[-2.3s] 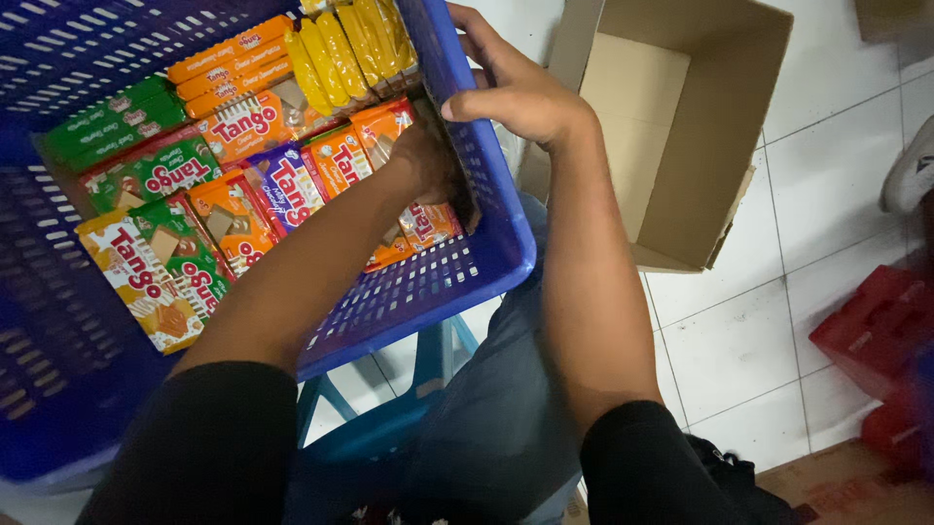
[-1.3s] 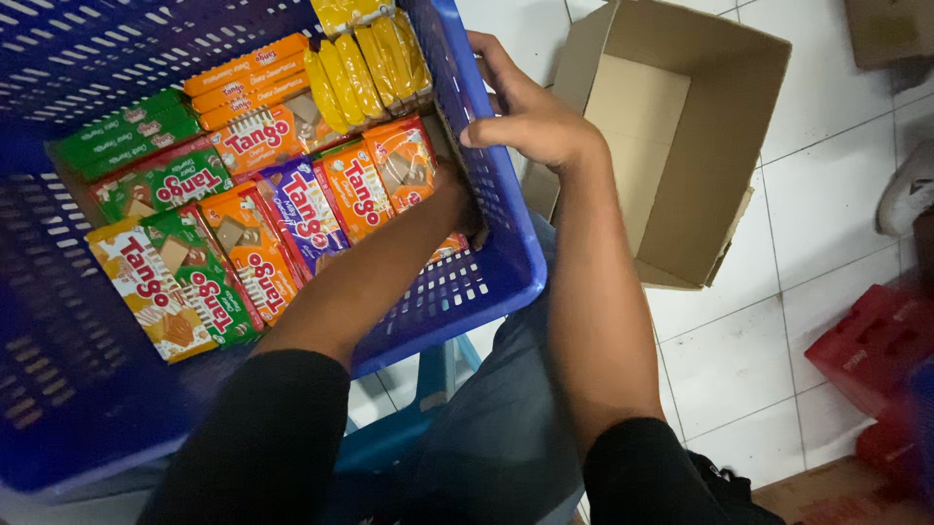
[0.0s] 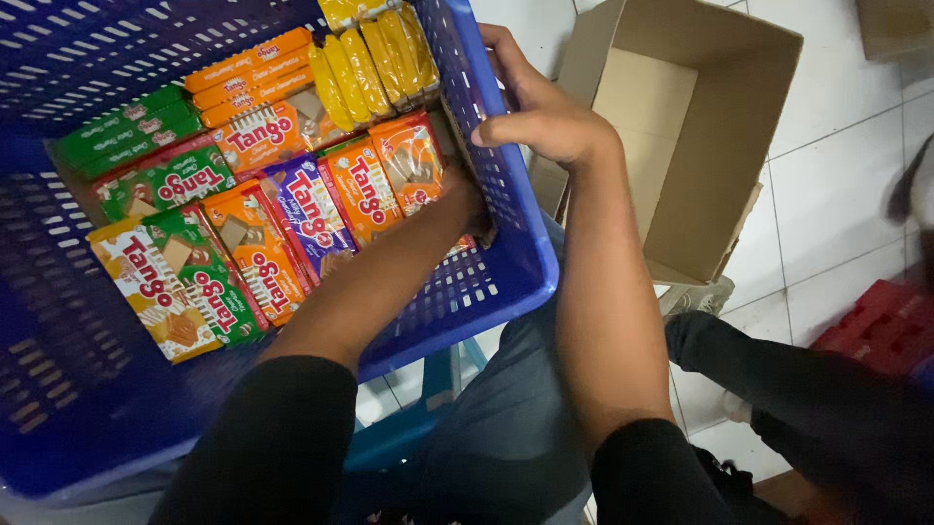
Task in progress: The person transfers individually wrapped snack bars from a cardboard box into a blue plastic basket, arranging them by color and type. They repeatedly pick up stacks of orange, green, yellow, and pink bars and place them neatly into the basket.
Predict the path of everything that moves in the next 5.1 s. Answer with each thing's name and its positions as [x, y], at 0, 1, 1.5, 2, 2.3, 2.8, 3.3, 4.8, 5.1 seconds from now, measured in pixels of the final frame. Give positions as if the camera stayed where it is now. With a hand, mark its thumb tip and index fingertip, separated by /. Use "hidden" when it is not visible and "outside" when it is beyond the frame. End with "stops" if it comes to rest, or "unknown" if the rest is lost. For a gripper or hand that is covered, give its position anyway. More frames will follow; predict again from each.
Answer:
blue plastic basket: [255, 211] [255, 211] [243, 198] [249, 142] [269, 118] [181, 222] [173, 227] [165, 167] [165, 167]
stack of yellow-and-white Tango wafer packs: hidden hidden hidden outside outside outside outside [50, 143] [163, 126]
left hand: [463, 209]/[485, 173] [483, 218]/[490, 178] [413, 276]/[434, 267] [86, 497]/[80, 473] outside outside outside outside outside
right hand: [481, 143]/[458, 46] [480, 143]/[456, 48] [480, 135]/[458, 42] [478, 106]/[468, 46] [363, 160]/[335, 76] [113, 521]/outside [109, 521]/outside [5, 383]/outside [133, 229]/[47, 141]

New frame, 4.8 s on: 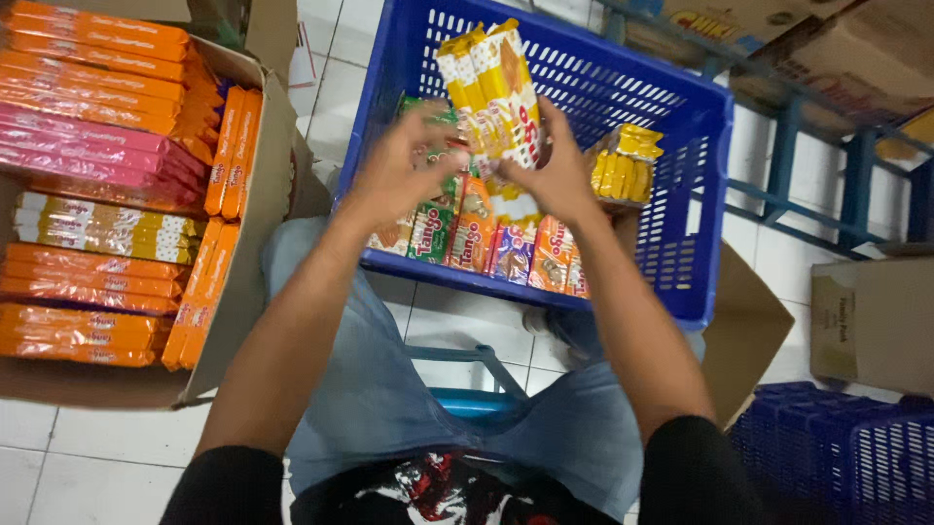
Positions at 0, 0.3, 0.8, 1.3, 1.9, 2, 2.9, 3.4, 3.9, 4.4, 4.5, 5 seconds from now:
blue plastic basket: [537, 153] [537, 153] [537, 159] [536, 164] [532, 163] [532, 163] [534, 163] [532, 161] [537, 168] [539, 174] [539, 178] [540, 169]
stack of yellow-and-white Tango wafer packs: [493, 109] [466, 131] [434, 144] [438, 146] [434, 151] [433, 149] [435, 151] [435, 148] [436, 147] [433, 150] [435, 151] [435, 143]
left hand: [464, 160]/[444, 119] [381, 120]/[350, 71] [379, 131]/[376, 92] [380, 132]/[377, 95] [379, 135]/[377, 99] [379, 137]/[376, 99] [381, 136]/[382, 103] [379, 135]/[382, 101] [380, 138]/[384, 106] [377, 146]/[383, 115] [376, 146]/[382, 114] [351, 146]/[334, 118]
right hand: [492, 178]/[536, 107] [479, 166]/[487, 108] [443, 169]/[441, 116] [453, 169]/[444, 121] [408, 147]/[418, 113] [402, 148]/[413, 113] [409, 158]/[413, 120] [407, 158]/[411, 115] [448, 139]/[451, 123] [455, 151]/[458, 136] [456, 156]/[462, 133] [335, 243]/[351, 196]

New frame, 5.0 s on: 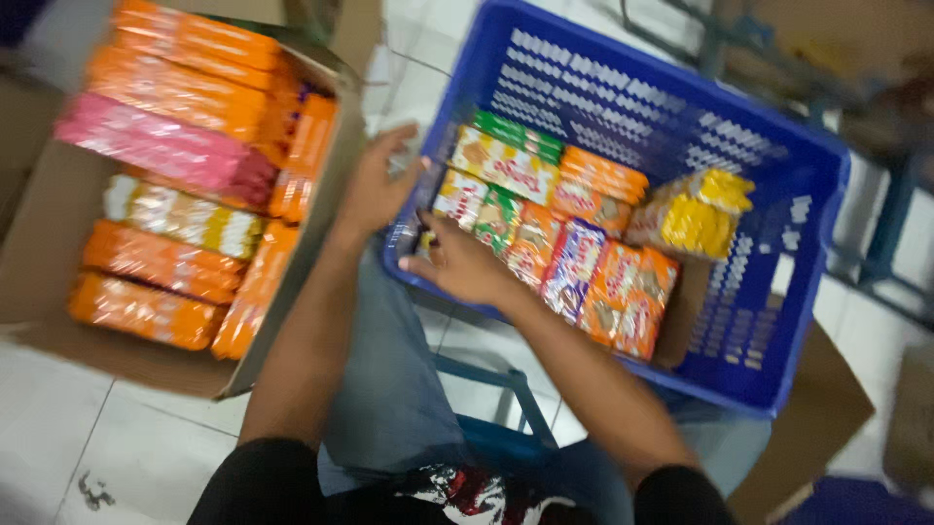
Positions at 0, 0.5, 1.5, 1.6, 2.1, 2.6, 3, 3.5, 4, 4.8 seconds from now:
blue plastic basket: [620, 211] [623, 226] [616, 207] [616, 207] [616, 207] [616, 207] [616, 207] [613, 190] [607, 188] [604, 191]
stack of pink Tango wafer packs: [168, 150] [112, 150] [135, 178] [129, 172] [16, 181] [327, 231] [568, 135] [533, 86] [517, 83] [537, 76]
left hand: [429, 164]/[417, 134] [239, 213]/[224, 175] [212, 175]/[209, 137] [213, 171]/[213, 139] [133, 213]/[71, 169] [377, 175]/[325, 127] [525, 142]/[509, 84] [479, 123]/[463, 66] [469, 115]/[468, 63] [471, 113]/[471, 66]
right hand: [398, 265]/[421, 216] [385, 285]/[408, 226] [292, 314]/[264, 280] [292, 312]/[266, 279] [297, 315]/[271, 280] [419, 294]/[473, 208] [577, 198]/[599, 125] [541, 146]/[550, 99] [521, 145]/[527, 105] [546, 189]/[558, 175]

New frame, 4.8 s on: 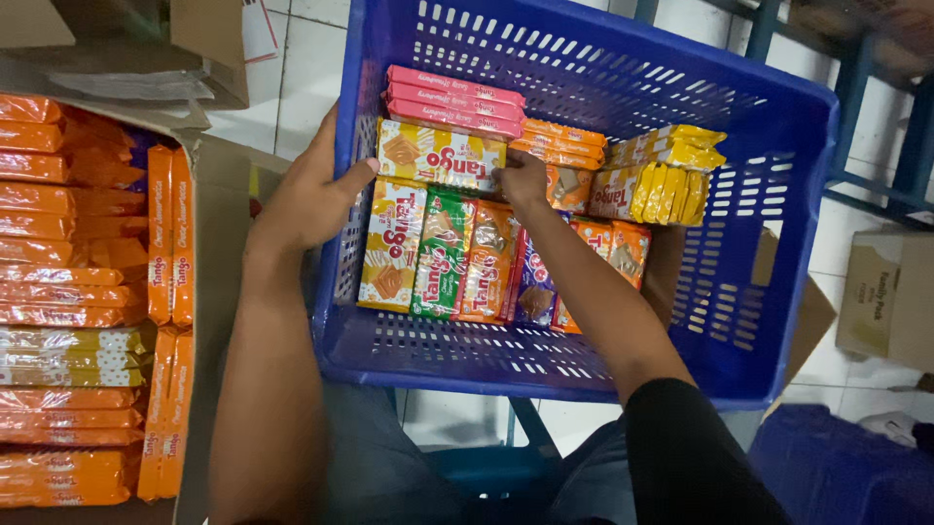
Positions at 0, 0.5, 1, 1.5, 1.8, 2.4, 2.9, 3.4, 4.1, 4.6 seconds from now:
blue plastic basket: [562, 204] [563, 212] [568, 213] [577, 216] [578, 215] [580, 218] [586, 230] [616, 282] [590, 243] [590, 243]
stack of pink Tango wafer packs: [455, 102] [457, 109] [454, 112] [455, 112] [458, 115] [457, 123] stops
stack of orange Tango wafer packs: [61, 219] [61, 219] [61, 219] [61, 219] [61, 219] [61, 219] [61, 219] [61, 219] outside outside
left hand: [377, 173]/[360, 101] [374, 172]/[364, 108] [376, 173]/[365, 110] [381, 173]/[369, 104] [383, 173]/[370, 105] [383, 181]/[376, 119] [359, 211]/[341, 179] outside outside outside
right hand: [491, 185]/[501, 163] [495, 147]/[521, 113] [482, 161]/[491, 109] [443, 150]/[441, 94] [453, 160]/[445, 99] [429, 192]/[410, 161] [341, 445]/[338, 355] [346, 437]/[337, 395] [5, 314]/outside outside

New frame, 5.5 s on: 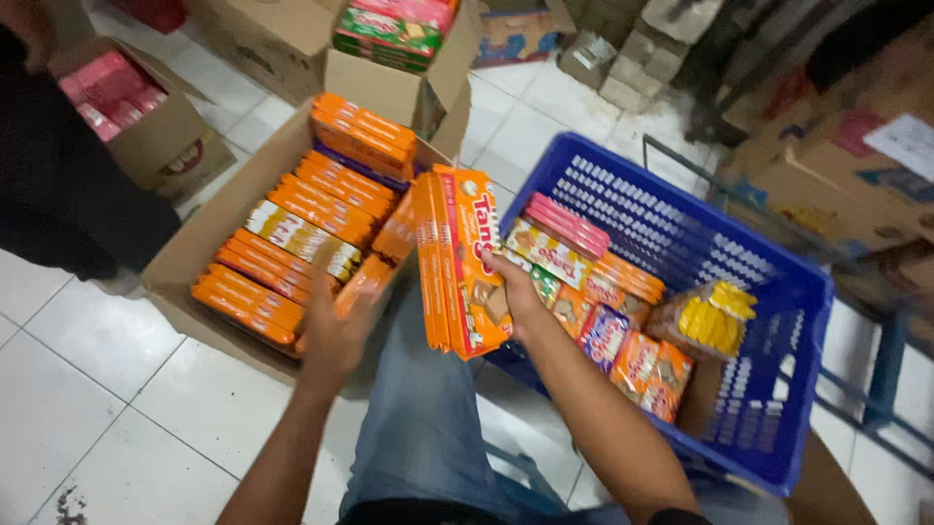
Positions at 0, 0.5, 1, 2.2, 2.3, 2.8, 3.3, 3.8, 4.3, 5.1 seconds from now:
blue plastic basket: [664, 314] [664, 314] [664, 314] [636, 291] [639, 291] [644, 291] [646, 293] [639, 293] [646, 296] [578, 310]
stack of orange Tango wafer packs: [461, 262] [586, 352] [676, 294] [629, 298] [630, 299] [632, 295] [624, 301] [622, 303] [631, 304] [624, 313]
left hand: [368, 296]/[326, 258] [592, 370]/[565, 302] [537, 261]/[539, 218] [525, 256]/[528, 205] [525, 257]/[529, 206] [529, 254]/[530, 206] [527, 256]/[528, 206] [526, 258]/[526, 208] [566, 269]/[569, 231] [646, 328]/[641, 306]
right hand: [485, 268]/[462, 267] [610, 344]/[629, 336] [673, 321]/[705, 292] [634, 301]/[626, 275] [636, 301]/[626, 276] [642, 296]/[631, 272] [630, 301]/[617, 279] [608, 287]/[613, 287] [626, 304]/[631, 278] [797, 323]/[828, 319]

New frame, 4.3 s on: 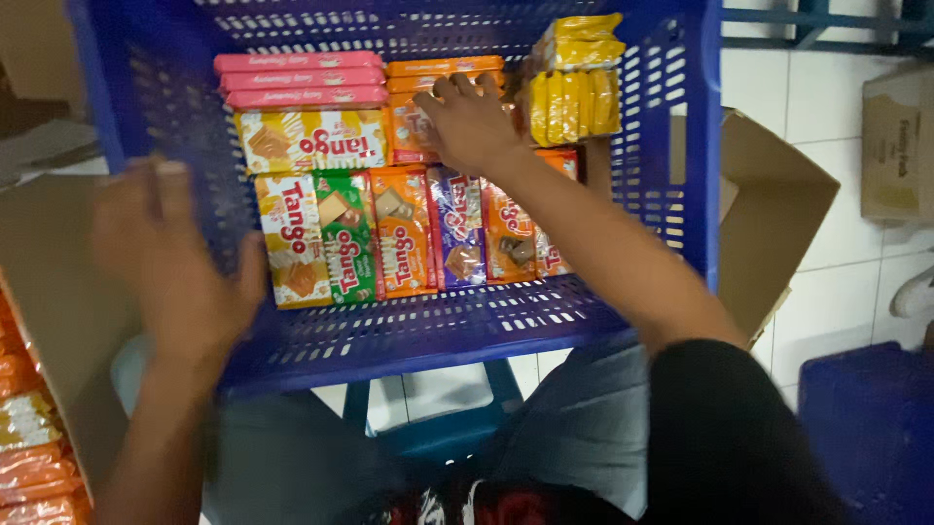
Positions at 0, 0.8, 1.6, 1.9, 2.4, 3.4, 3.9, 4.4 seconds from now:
blue plastic basket: [416, 175] [398, 184] [392, 176] [395, 173] [399, 172] [398, 181] [397, 187] [388, 186]
left hand: [261, 236]/[195, 181] [490, 137]/[471, 107] [491, 141]/[492, 106] [497, 118]/[490, 98] [510, 127]/[491, 102] [506, 162]/[504, 99] [492, 152]/[489, 109] [499, 195]/[510, 152]
right hand: [440, 137]/[423, 92] [664, 33]/outside [662, 22]/outside [659, 27]/outside [659, 26]/outside [657, 31]/outside [660, 27]/[695, 8] [661, 26]/[699, 13]

